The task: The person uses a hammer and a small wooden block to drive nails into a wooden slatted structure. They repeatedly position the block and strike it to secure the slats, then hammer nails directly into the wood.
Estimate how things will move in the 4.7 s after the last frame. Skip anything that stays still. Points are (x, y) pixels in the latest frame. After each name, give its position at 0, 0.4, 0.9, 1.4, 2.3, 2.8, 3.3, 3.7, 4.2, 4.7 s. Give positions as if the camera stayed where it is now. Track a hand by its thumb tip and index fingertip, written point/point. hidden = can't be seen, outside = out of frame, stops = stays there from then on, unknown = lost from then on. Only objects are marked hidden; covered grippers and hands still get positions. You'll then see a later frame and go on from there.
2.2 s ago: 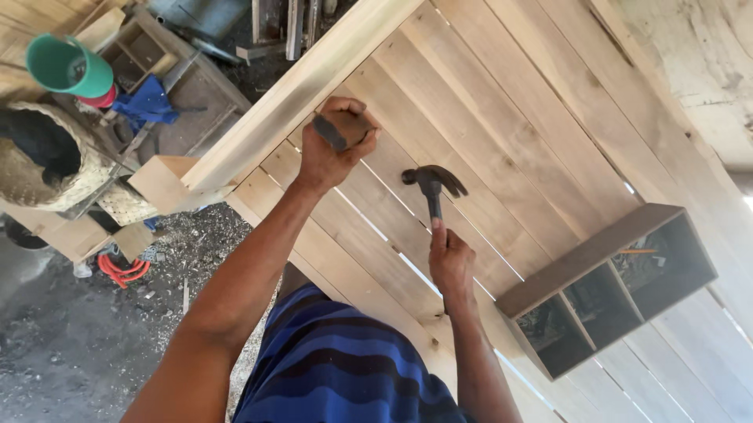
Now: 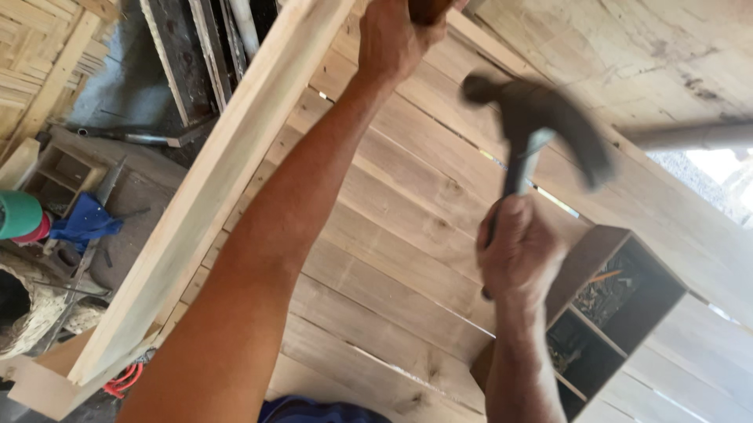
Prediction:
black claw hammer: (525, 135) (488, 36) (508, 19) outside outside outside outside outside outside outside
left hand: (445, 4)/outside (449, 19)/outside (441, 19)/outside (440, 24)/(417, 1) outside outside/(425, 1) outside/(422, 2) outside stops
right hand: (511, 201)/(487, 230) (509, 91)/(494, 149) (500, 86)/(495, 141) (484, 47)/(481, 111) (505, 48)/(491, 109) (546, 29)/(513, 81) outside/(512, 38) (461, 10)/(468, 7) (471, 16)/(486, 2) (445, 16)/(451, 16)

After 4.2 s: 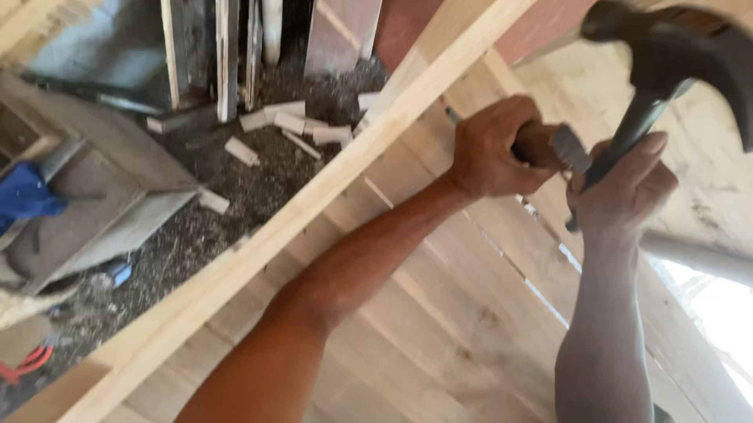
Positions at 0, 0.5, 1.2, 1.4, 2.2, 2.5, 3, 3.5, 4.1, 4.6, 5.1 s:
black claw hammer: (649, 92) (507, 82) (536, 234) (516, 279) (524, 276) (526, 280) (533, 251) (499, 128) (502, 125) (481, 163) (518, 267)
small dark brown wooden block: (545, 146) (544, 149) (542, 126) (537, 117) (470, 312) (462, 284) (391, 260) (390, 259) (379, 258) (382, 262) (456, 261)
left hand: (558, 147)/(531, 135) (559, 148)/(533, 135) (556, 138)/(541, 114) (545, 127)/(536, 113) (502, 299)/(490, 298) (472, 306)/(497, 237) (431, 277)/(458, 191) (429, 274)/(461, 193) (432, 270)/(455, 196) (427, 272)/(456, 194) (455, 285)/(451, 227)
right hand: (567, 148)/(591, 141) (538, 140)/(544, 141) (536, 278)/(515, 299) (519, 320)/(488, 335) (525, 316)/(489, 335) (528, 317)/(491, 337) (549, 302)/(526, 325) (519, 190)/(507, 217) (504, 186)/(494, 215) (492, 205)/(492, 244) (518, 301)/(496, 327)

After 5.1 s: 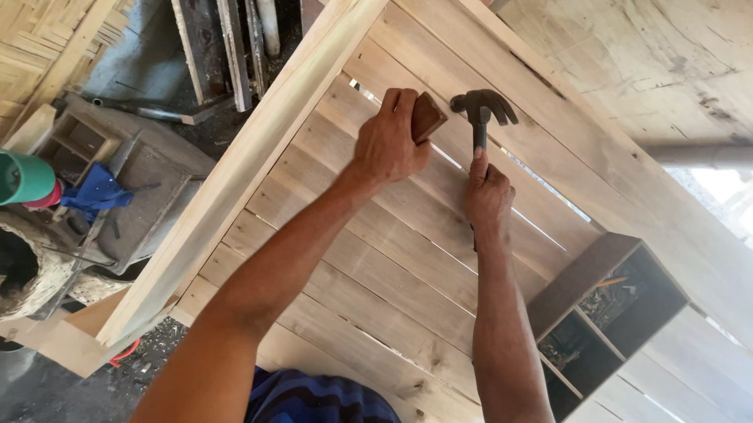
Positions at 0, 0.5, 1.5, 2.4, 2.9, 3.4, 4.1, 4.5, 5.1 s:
black claw hammer: (479, 122) (480, 123) (605, 109) (533, 77) (559, 66) (537, 68) (415, 80) (397, 71) (389, 56)
small dark brown wooden block: (424, 119) (451, 38) (472, 41) (473, 40) (472, 38) (446, 49) (436, 24) stops
left hand: (426, 139)/(415, 92) (462, 52)/(449, 50) (479, 76)/(478, 55) (485, 70)/(490, 37) (473, 70)/(478, 14) (462, 37)/(484, 16) (448, 14)/outside (451, 11)/outside (456, 3)/outside
right hand: (481, 147)/(475, 182) (481, 151)/(473, 188) (603, 166)/(544, 197) (551, 137)/(527, 180) (564, 117)/(529, 175) (537, 120)/(511, 177) (400, 114)/(402, 137) (389, 109)/(395, 137) (390, 97)/(401, 137)

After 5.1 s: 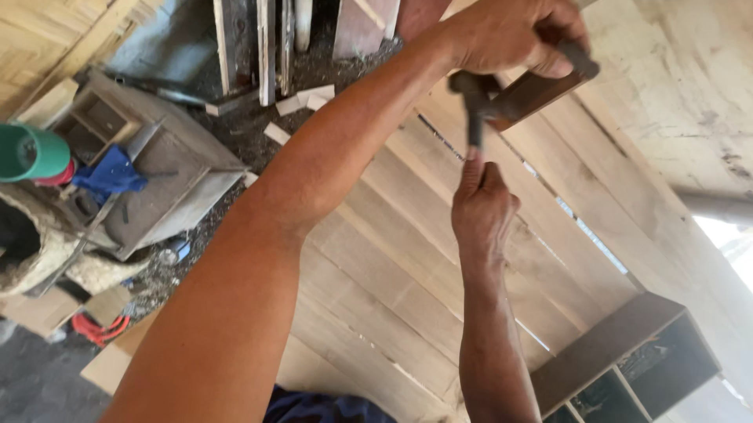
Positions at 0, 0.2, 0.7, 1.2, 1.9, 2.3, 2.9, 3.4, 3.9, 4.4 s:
black claw hammer: (475, 106) (451, 109) (460, 201) (462, 242) (654, 307) (576, 261) (507, 252) (512, 256) (464, 167) (439, 147)
small dark brown wooden block: (537, 90) (538, 88) (509, 77) (484, 156) (464, 181) (463, 182) (449, 199) (428, 197) stops
left hand: (567, 73)/(585, 53) (578, 67)/(581, 56) (511, 57)/(497, 58) (488, 159)/(508, 138) (452, 183)/(473, 163) (446, 187)/(457, 172) (457, 214)/(445, 179) (446, 182)/(427, 170) (446, 181)/(427, 169) (443, 175)/(427, 166)
right hand: (471, 147)/(471, 185) (451, 146)/(454, 182) (456, 235)/(457, 264) (457, 273)/(456, 302) (584, 343)/(538, 343) (542, 304)/(523, 327) (510, 304)/(505, 319) (524, 299)/(514, 300) (477, 189)/(475, 193) (466, 174)/(475, 192)

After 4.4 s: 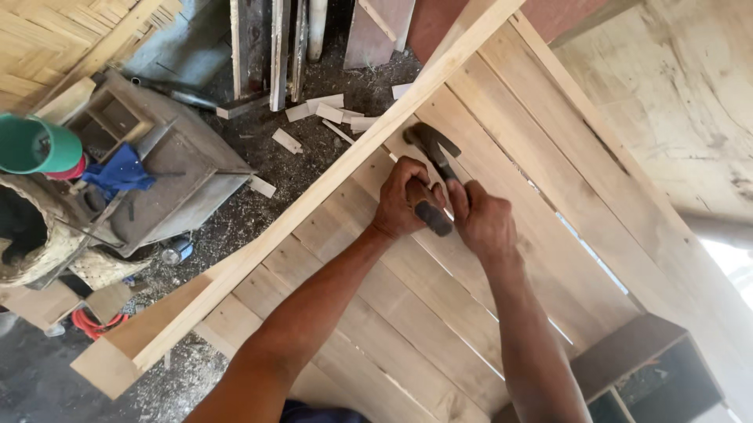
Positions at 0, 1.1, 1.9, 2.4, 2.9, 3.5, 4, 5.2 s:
black claw hammer: (438, 156) (469, 187) (473, 251) (545, 311) (491, 331) (552, 411) (541, 362) (522, 405)
small dark brown wooden block: (425, 206) (467, 220) (370, 197) (417, 189) (415, 238) (440, 256) (423, 205) (418, 252)
left hand: (440, 184)/(425, 175) (449, 215)/(444, 190) (408, 225)/(390, 221) (432, 230)/(418, 196) (427, 254)/(417, 230) (429, 262)/(420, 240) (435, 237)/(423, 206) (426, 252)/(410, 233)
right hand: (464, 185)/(472, 203) (476, 226)/(479, 233) (481, 284)/(468, 322) (542, 373)/(503, 378) (508, 401)/(492, 405) outside outside/(498, 413) outside

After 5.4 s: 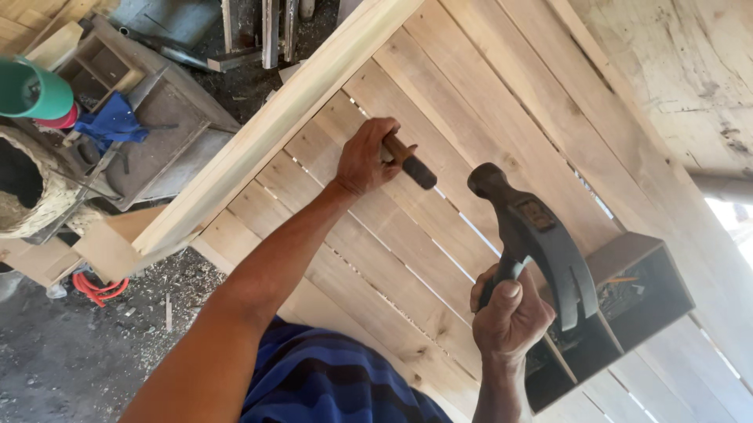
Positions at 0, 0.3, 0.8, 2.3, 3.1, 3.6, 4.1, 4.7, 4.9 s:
black claw hammer: (519, 237) (521, 164) (399, 91) (427, 121) (434, 221) (465, 337) (488, 277) (432, 197) (436, 195)
small dark brown wooden block: (405, 159) (406, 164) (412, 169) (409, 150) (364, 218) (382, 201) (388, 203) (398, 166) (400, 165)
left hand: (414, 151)/(396, 127) (414, 148)/(394, 127) (406, 148)/(393, 126) (411, 166)/(393, 127) (385, 206)/(367, 183) (387, 194)/(373, 172) (389, 196)/(376, 169) (369, 194)/(364, 152) (371, 192)/(363, 151)
right hand: (516, 279)/(481, 277) (523, 207)/(493, 220) (423, 127)/(432, 139) (432, 154)/(440, 175) (438, 254)/(443, 281) (454, 339)/(454, 321) (484, 313)/(468, 309) (442, 229)/(448, 250) (444, 226)/(455, 247)

